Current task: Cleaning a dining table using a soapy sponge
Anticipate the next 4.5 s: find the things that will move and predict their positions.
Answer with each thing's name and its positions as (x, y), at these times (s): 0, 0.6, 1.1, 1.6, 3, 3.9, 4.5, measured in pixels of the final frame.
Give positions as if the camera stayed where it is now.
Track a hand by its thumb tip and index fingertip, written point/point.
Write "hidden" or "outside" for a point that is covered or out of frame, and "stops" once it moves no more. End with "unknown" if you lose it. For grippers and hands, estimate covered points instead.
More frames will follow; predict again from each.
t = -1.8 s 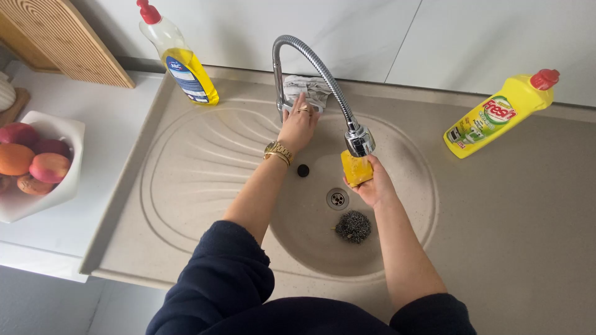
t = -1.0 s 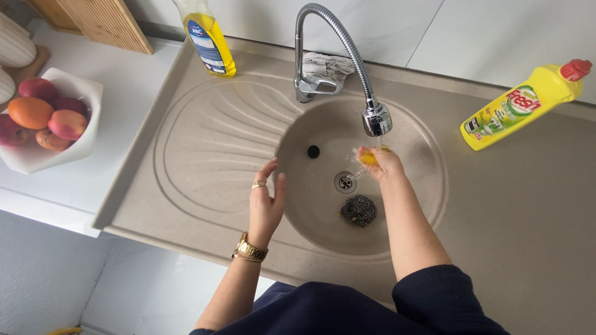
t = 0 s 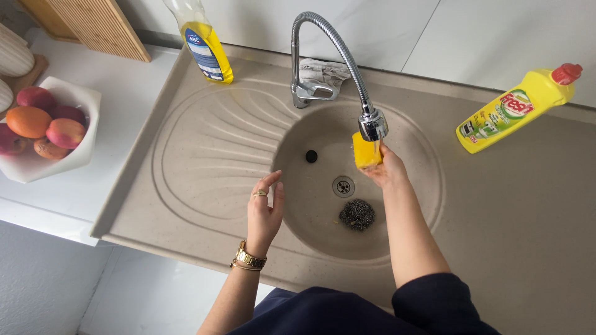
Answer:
yellow sponge: (367, 151) (369, 157) (373, 167) (369, 156) (353, 151) (331, 176) (334, 175)
clear ABC bottle of yellow dish soap: (203, 42) (203, 42) (203, 42) (203, 42) (232, 105) (253, 82) (258, 77)
left hand: (279, 186)/(280, 175) (269, 189)/(271, 179) (258, 211)/(258, 200) (199, 82)/(188, 69) (253, 107)/(248, 86) (301, 126)/(316, 139) (297, 119)/(324, 133)
right hand: (381, 142)/(370, 147) (367, 153)/(371, 154) (378, 143)/(375, 152) (383, 149)/(373, 155) (370, 146)/(354, 148) (341, 162)/(325, 165) (344, 160)/(329, 163)

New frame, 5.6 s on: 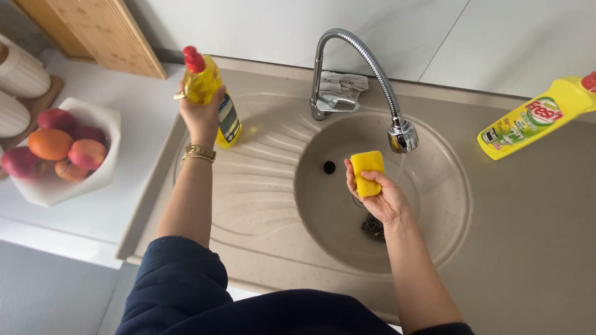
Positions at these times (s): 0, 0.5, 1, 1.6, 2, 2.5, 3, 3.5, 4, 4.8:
yellow sponge: (368, 173) (376, 175) (404, 176) (395, 167) (400, 171) (415, 181) (404, 178) (371, 188) (297, 193) (131, 284)
left hand: (225, 88)/(189, 73) (224, 81)/(202, 66) (187, 117)/(166, 110) (343, 129)/(345, 114) (347, 136)/(356, 111) (348, 149)/(359, 124) (346, 147)/(352, 123) (296, 204)/(299, 193) (264, 213)/(311, 193) outside
right hand: (362, 171)/(361, 161) (390, 156)/(380, 163) (416, 167)/(399, 166) (406, 160)/(393, 154) (414, 166)/(400, 161) (424, 171)/(420, 177) (420, 172)/(401, 166) (379, 179)/(364, 179) (310, 187)/(292, 183) (129, 281)/(110, 283)

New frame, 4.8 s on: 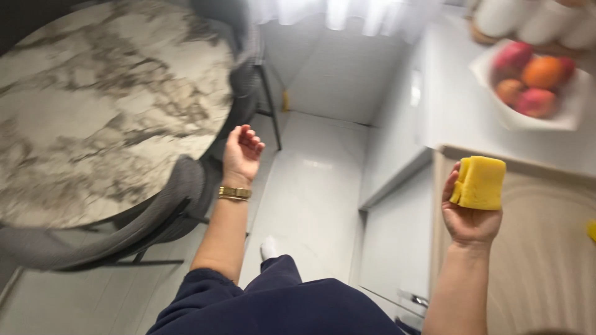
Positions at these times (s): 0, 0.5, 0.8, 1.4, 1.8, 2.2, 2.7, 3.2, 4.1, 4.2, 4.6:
yellow sponge: (480, 182) (264, 82) (187, 69) (136, 55) (121, 55) (135, 81) (114, 61) (158, 66) (134, 81) (119, 47) (49, 84)
left hand: (240, 128)/(246, 128) (90, 161)/(97, 159) (90, 170)/(95, 173) (117, 173)/(113, 184) (131, 179)/(109, 190) (155, 194)/(112, 193) (157, 195)/(114, 193) (157, 194)/(112, 191) (158, 190)/(119, 195) (161, 193)/(122, 197) (169, 197)/(130, 204)
right hand: (487, 183)/(478, 166) (273, 68)/(259, 73) (186, 49)/(180, 65) (120, 40)/(125, 51) (107, 43)/(114, 52) (144, 78)/(128, 72) (113, 70)/(112, 63) (163, 61)/(159, 69) (142, 79)/(127, 77) (122, 54)/(119, 50) (55, 94)/(49, 83)

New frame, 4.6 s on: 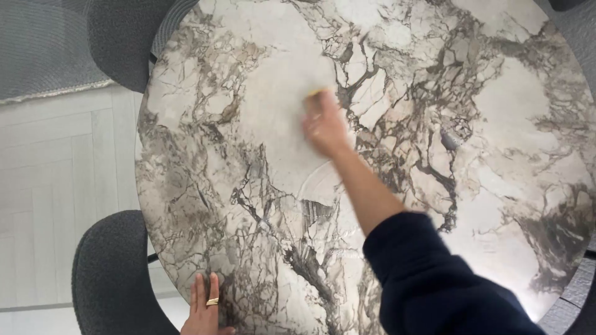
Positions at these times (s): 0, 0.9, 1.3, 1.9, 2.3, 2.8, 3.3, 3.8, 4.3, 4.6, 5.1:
yellow sponge: (317, 99) (320, 94) (363, 90) (316, 116) (240, 108) (287, 69) (174, 195) (351, 148) (190, 236) (280, 147) (157, 109)
left hand: (239, 328)/(215, 277) (220, 293)/(214, 274) (249, 324)/(218, 275) (245, 330)/(217, 272) (245, 329)/(219, 273) (242, 329)/(218, 271) (244, 330)/(217, 271) (246, 326)/(216, 270) outside/(214, 273) (226, 321)/(214, 271) (221, 310)/(202, 274)
right hand: (304, 121)/(320, 92) (320, 114)/(322, 93) (367, 114)/(353, 94) (323, 130)/(308, 121) (238, 122)/(233, 112) (283, 92)/(274, 68) (199, 212)/(166, 206) (348, 171)/(337, 143) (202, 244)/(187, 245) (290, 161)/(277, 153) (150, 123)/(152, 109)

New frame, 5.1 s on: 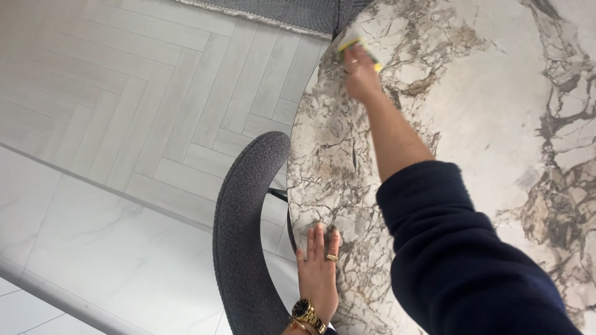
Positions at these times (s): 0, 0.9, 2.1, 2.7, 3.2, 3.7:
yellow sponge: (357, 52) (316, 127) (490, 261) (405, 326) outside outside
left hand: (323, 271)/(337, 230) (326, 288)/(333, 233) outside outside outside outside
right hand: (345, 62)/(348, 50) (320, 149)/(304, 126) (479, 266)/(475, 256) outside/(398, 333) outside outside

